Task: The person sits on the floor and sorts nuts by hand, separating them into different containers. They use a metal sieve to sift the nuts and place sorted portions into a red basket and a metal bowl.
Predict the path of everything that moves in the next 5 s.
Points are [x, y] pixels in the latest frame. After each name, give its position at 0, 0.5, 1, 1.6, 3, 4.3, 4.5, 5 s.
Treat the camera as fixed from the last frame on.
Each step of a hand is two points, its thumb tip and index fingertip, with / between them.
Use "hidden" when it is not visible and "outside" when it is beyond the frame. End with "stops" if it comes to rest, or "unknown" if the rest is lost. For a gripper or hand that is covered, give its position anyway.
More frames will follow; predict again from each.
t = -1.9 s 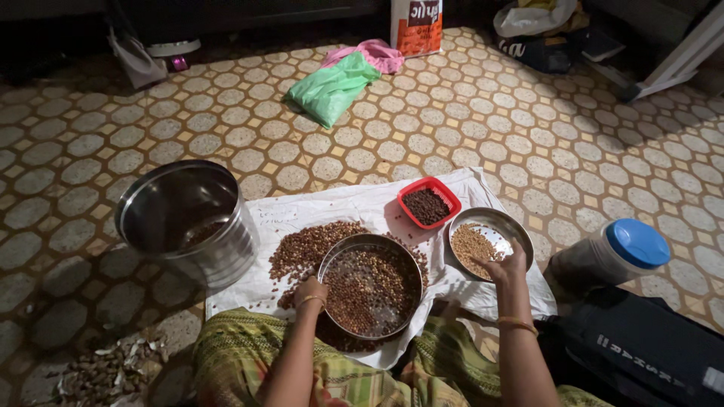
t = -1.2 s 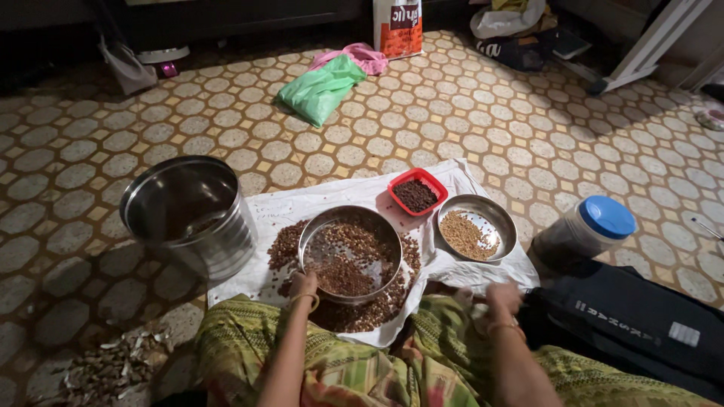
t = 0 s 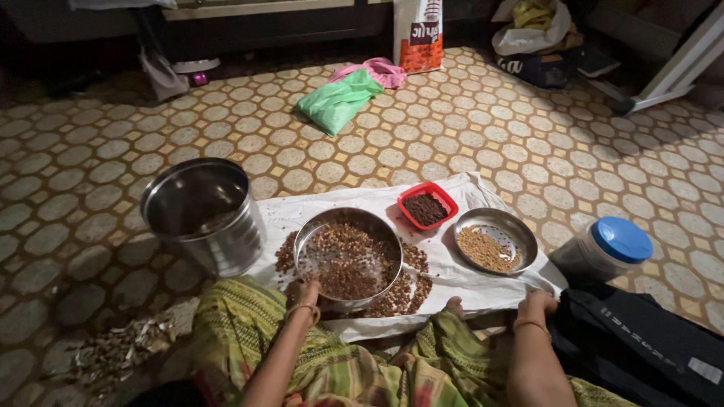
round metal sieve: [348, 258] [388, 237] [378, 273] [385, 275] [385, 275] [399, 265] [398, 254] [400, 252]
white woven sack: [385, 254] [382, 248] [382, 248] [382, 248] [388, 242] stops
left hand: [316, 283]/[316, 291] [354, 256]/[348, 257] [346, 274]/[338, 285] [306, 219]/[283, 210] [294, 192]/[281, 192] [371, 265]/[347, 257] [371, 268]/[352, 253] [313, 221]/[304, 213]
right hand: [540, 275]/[551, 286] [457, 231]/[439, 234] [447, 253]/[454, 260] [432, 257]/[452, 251] [441, 252]/[459, 252] [449, 236]/[456, 245] [430, 255]/[444, 267] [441, 261]/[437, 267]

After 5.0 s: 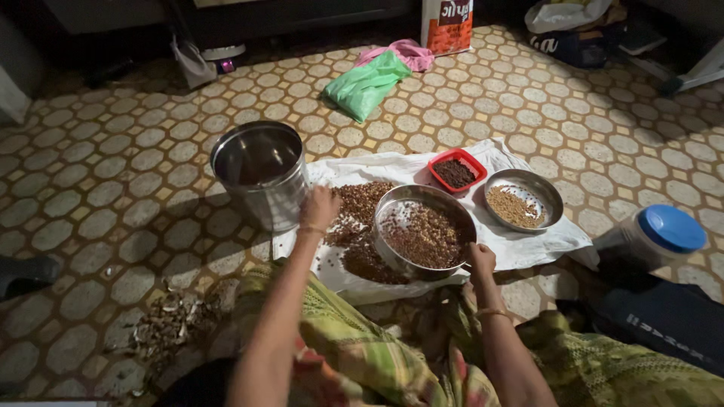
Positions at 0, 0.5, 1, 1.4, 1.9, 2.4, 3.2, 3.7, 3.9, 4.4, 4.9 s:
round metal sieve: [425, 232] [435, 235] [414, 230] [429, 224] [448, 207] [460, 194] [446, 212] [431, 218] [427, 223] [398, 235] [379, 240]
large steel canister: [261, 173] [226, 197] [171, 204] stops
white woven sack: [413, 217] [413, 217] [413, 217] [411, 231] [429, 231] [432, 228] [408, 229] stops
left hand: [338, 200]/[329, 193] [231, 212]/[234, 199] [257, 206]/[255, 203] [282, 289]/[271, 290] [329, 216]/[323, 204] [342, 197]/[332, 186] [310, 232]/[293, 222] [272, 253]/[258, 244] [288, 251]/[257, 247] [367, 254]/[367, 258] [355, 265]/[347, 262]
right hand: [470, 239]/[465, 245] [475, 250]/[474, 254] [457, 238]/[456, 243] [474, 235]/[474, 240] [494, 222]/[495, 227] [510, 213]/[514, 221] [497, 222]/[497, 226] [488, 222]/[490, 232] [484, 222]/[488, 233] [469, 229]/[459, 239] [528, 300]/[523, 278]

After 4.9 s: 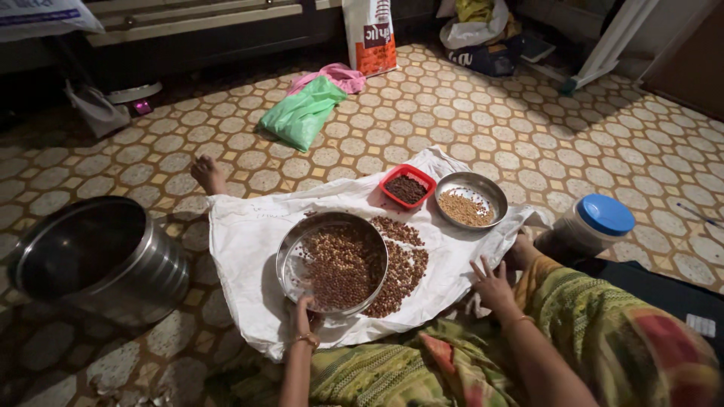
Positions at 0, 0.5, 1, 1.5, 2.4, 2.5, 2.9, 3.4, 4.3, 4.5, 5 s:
round metal sieve: [333, 265] [330, 265] [327, 273] [323, 276] [340, 261] [340, 259] [343, 258] [371, 265] [380, 275] [368, 276] [364, 274]
white woven sack: [356, 251] [356, 247] [359, 252] [364, 243] stops
left hand: [310, 295]/[302, 292] [308, 301]/[293, 294] [302, 307]/[290, 298] [286, 311]/[291, 309] [316, 277]/[311, 277] [318, 275]/[314, 275] [320, 270]/[318, 273] [338, 294]/[339, 298] [352, 308]/[327, 293] [337, 292]/[337, 295] [332, 293]/[325, 296]
right hand: [483, 302]/[476, 281] [468, 243]/[469, 244] [487, 274]/[487, 275] [491, 287]/[487, 283] [506, 198]/[520, 198] [512, 193]/[521, 193] [537, 197]/[547, 199] [422, 244]/[413, 242] [443, 250]/[420, 257] [427, 256]/[411, 260] [430, 251]/[410, 258]

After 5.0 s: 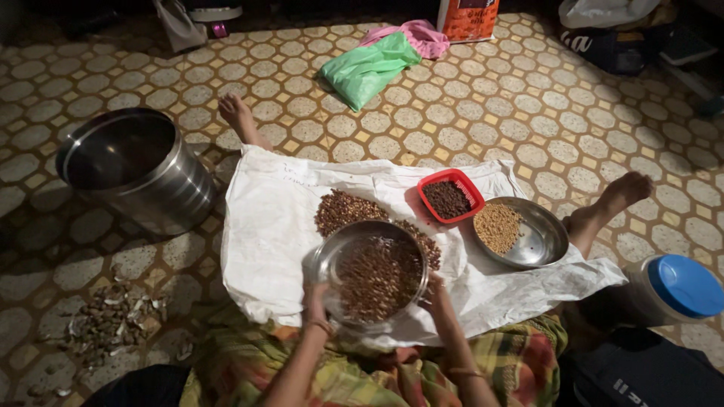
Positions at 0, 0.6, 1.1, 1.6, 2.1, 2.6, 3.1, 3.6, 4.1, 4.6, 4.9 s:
left hand: [333, 283]/[327, 281] [334, 282]/[322, 265] [327, 282]/[308, 264] [330, 276]/[319, 265] [330, 285]/[320, 265] [356, 291]/[356, 289] [357, 296]/[356, 295] [358, 294]/[356, 291] [359, 300]/[358, 298] [354, 297]/[350, 298] [355, 304]/[354, 302]
right hand: [446, 275]/[424, 271] [414, 285]/[417, 273] [433, 323]/[441, 308] [397, 361]/[402, 351] [405, 313]/[398, 315] [394, 283]/[391, 285] [392, 281]/[392, 282] [399, 279]/[400, 277] [395, 282]/[396, 282] [402, 283]/[394, 282] [405, 282]/[398, 281]

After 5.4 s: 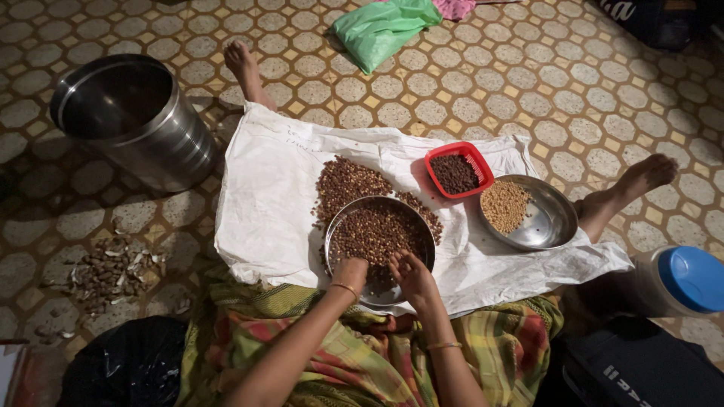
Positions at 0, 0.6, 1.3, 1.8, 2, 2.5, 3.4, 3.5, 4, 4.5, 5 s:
left hand: [360, 275]/[359, 275] [373, 282]/[375, 283] [346, 258]/[346, 261] [350, 263]/[350, 265] [364, 266]/[364, 265] [339, 236]/[338, 237] [338, 237]/[337, 240] [336, 239]/[337, 240] [340, 245]/[340, 246] [338, 238]/[338, 240] [334, 247]/[339, 245]
right hand: [411, 255]/[403, 252] [409, 255]/[402, 253] [403, 256]/[392, 254] [402, 256]/[393, 255] [398, 256]/[388, 257] [397, 252]/[387, 252] [397, 253]/[389, 251] [397, 252]/[389, 251] [395, 253]/[387, 251] [389, 254]/[375, 254] [388, 252]/[378, 252]

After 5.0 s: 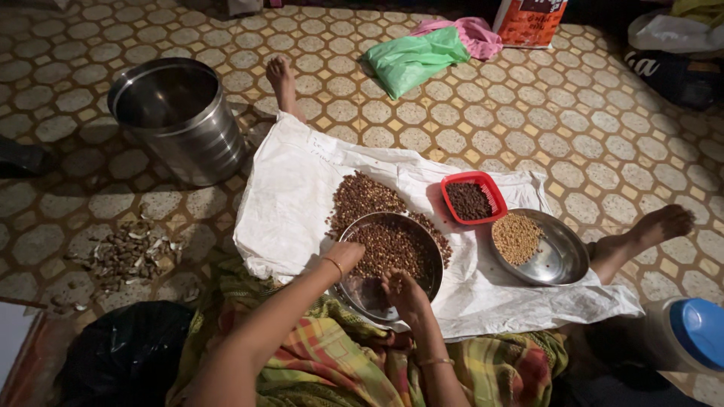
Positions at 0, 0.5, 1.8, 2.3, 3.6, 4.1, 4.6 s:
left hand: [349, 259]/[354, 258] [350, 260]/[350, 262] [358, 253]/[357, 256] [364, 268]/[363, 265] [371, 258]/[371, 258] [390, 270]/[389, 266] [369, 277]/[366, 276]

